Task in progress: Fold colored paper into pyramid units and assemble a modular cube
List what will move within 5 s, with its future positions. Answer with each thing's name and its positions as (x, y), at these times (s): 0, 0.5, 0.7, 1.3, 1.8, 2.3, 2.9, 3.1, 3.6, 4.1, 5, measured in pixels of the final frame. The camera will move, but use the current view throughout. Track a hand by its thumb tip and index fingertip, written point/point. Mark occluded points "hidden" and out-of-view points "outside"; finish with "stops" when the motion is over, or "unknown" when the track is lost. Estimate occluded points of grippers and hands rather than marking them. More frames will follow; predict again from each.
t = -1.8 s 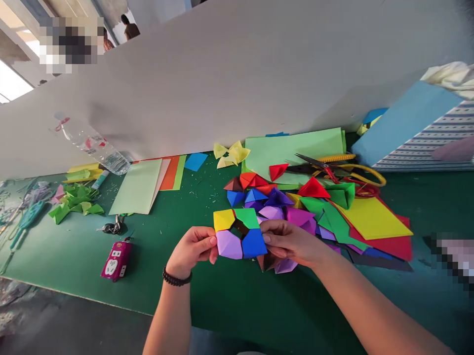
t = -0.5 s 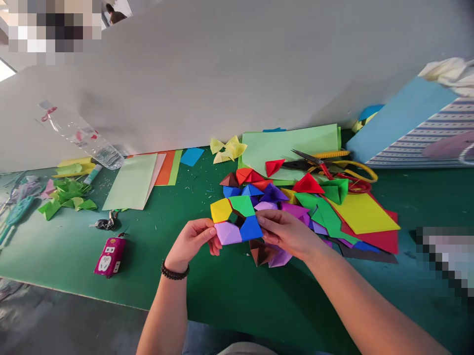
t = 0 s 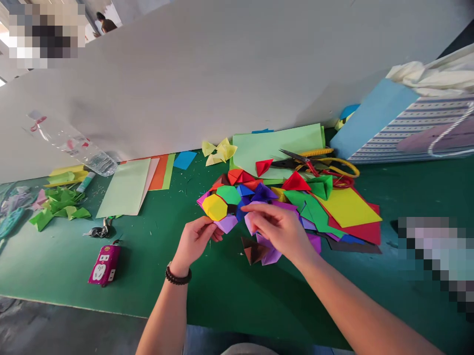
multicolored modular origami cube: (224, 208) (229, 208) (230, 208) (229, 207) (228, 203) (230, 205) (234, 205) (236, 211) (239, 225) (238, 231) (228, 226)
left hand: (217, 224)/(221, 229) (223, 226)/(227, 231) (224, 227)/(228, 233) (222, 228)/(227, 235) (225, 227)/(230, 232) (229, 230)/(234, 232) (234, 237)/(240, 232) (213, 231)/(220, 235) (211, 227)/(219, 225) (212, 233)/(215, 245) (207, 226)/(210, 234)
right hand: (246, 213)/(240, 212) (239, 224)/(232, 224) (240, 224)/(232, 225) (238, 222)/(231, 225) (242, 214)/(235, 219) (245, 213)/(249, 228) (251, 211)/(254, 220) (253, 216)/(256, 224) (257, 229)/(259, 236) (256, 233)/(257, 241) (247, 229)/(245, 232)

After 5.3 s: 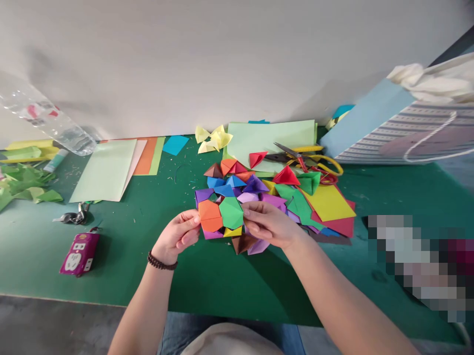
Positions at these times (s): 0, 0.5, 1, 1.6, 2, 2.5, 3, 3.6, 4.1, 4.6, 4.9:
multicolored modular origami cube: (220, 215) (222, 215) (222, 213) (223, 212) (222, 211) (222, 211) (220, 209) (223, 210) (221, 206) (220, 202) (213, 195)
left hand: (199, 219)/(200, 225) (201, 220)/(204, 228) (200, 217)/(204, 221) (202, 217)/(202, 224) (203, 217)/(203, 222) (204, 212)/(199, 221) (203, 208)/(195, 223) (207, 210)/(202, 225) (206, 209)/(200, 226) (206, 211)/(205, 222) (200, 210)/(203, 219)
right hand: (242, 211)/(243, 221) (244, 213)/(245, 221) (242, 211)/(241, 218) (242, 211)/(244, 218) (240, 210)/(241, 216) (239, 202)/(246, 220) (232, 231)/(222, 225) (229, 229)/(234, 236) (228, 226)/(226, 226) (224, 225)/(222, 226) (228, 217)/(221, 217)

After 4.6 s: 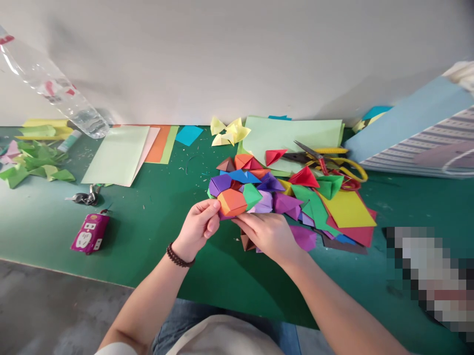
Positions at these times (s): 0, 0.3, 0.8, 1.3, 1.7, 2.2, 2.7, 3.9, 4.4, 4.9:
multicolored modular origami cube: (234, 195) (229, 187) (237, 193) (240, 195) (245, 192) (244, 210) (239, 207) (239, 210) stops
left hand: (220, 202)/(218, 213) (214, 201)/(216, 210) (226, 212)/(231, 218) (230, 216)/(232, 225) (235, 225)/(245, 214) (209, 204)/(220, 210) (222, 209)/(221, 222) (230, 213)/(222, 225) (239, 223)/(233, 230) (243, 225)/(236, 230)
right hand: (236, 219)/(233, 219) (243, 211)/(234, 210) (254, 208)/(252, 220) (253, 206)/(255, 220) (262, 203)/(272, 217) (268, 208)/(278, 229) (260, 203)/(276, 228) (248, 220)/(247, 225) (258, 213)/(267, 215) (255, 213)/(257, 210)

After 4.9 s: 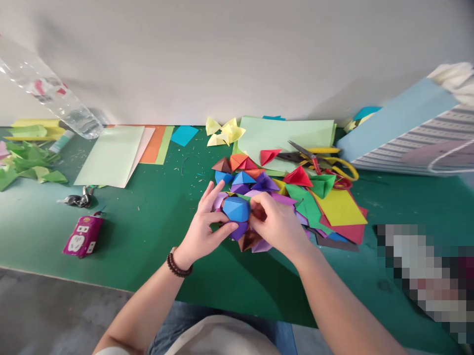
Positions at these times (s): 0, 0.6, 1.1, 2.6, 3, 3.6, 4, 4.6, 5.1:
multicolored modular origami cube: (236, 214) (227, 211) (225, 211) (226, 210) (219, 208) (215, 210) stops
left hand: (237, 225)/(230, 231) (233, 215)/(228, 212) (213, 199)/(223, 197) (231, 197)/(223, 204) (223, 192)/(232, 192) (209, 223)/(216, 188) (209, 222)/(220, 190) (215, 239)/(216, 183) (214, 227)/(219, 192)
right hand: (250, 213)/(251, 211) (231, 230)/(227, 197) (228, 228)/(223, 197) (224, 227)/(229, 195) (221, 228)/(226, 197) (225, 209)/(219, 211) (223, 211)/(226, 219) (225, 194)/(223, 192) (229, 203)/(228, 201)

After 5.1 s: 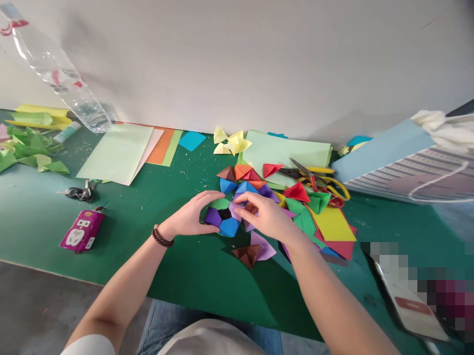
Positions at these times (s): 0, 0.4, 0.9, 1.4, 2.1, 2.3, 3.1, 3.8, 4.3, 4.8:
multicolored modular origami cube: (224, 216) (227, 213) (235, 212) (235, 213) (231, 215) stops
left hand: (221, 232)/(228, 197) (214, 220)/(227, 212) (234, 210)/(232, 223) (234, 214)/(231, 224) (227, 213)/(227, 223) (232, 214)/(228, 223) (230, 213)/(231, 221) (234, 254)/(223, 194) (234, 236)/(229, 197) (233, 235)/(229, 197)
right hand: (236, 209)/(235, 207) (238, 208)/(245, 210) (238, 210)/(242, 210) (238, 214)/(245, 212) (234, 211)/(228, 198) (234, 212)/(228, 199) (233, 212)/(229, 199) (242, 210)/(235, 199) stops

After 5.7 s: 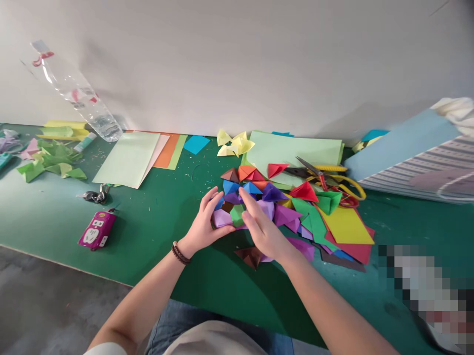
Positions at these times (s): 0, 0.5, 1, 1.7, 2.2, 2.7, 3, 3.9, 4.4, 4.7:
multicolored modular origami cube: (230, 212) (226, 215) (219, 219) (217, 217) (218, 217) (219, 219) (221, 218) (225, 218) (221, 219) (225, 216)
left hand: (236, 232)/(225, 193) (231, 229)/(224, 200) (212, 195)/(217, 204) (212, 201)/(217, 193) (209, 199)/(215, 198) (206, 199)/(218, 199) (206, 199)/(218, 195) (214, 207)/(220, 192) (206, 200)/(216, 196) (214, 206)/(215, 199)
right hand: (241, 212)/(238, 188) (234, 219)/(226, 199) (224, 238)/(222, 195) (222, 228)/(222, 191) (216, 200)/(216, 204) (214, 204)/(215, 208) (216, 202)/(216, 208) (229, 234)/(221, 199) (230, 213)/(227, 199) (233, 206)/(230, 195)

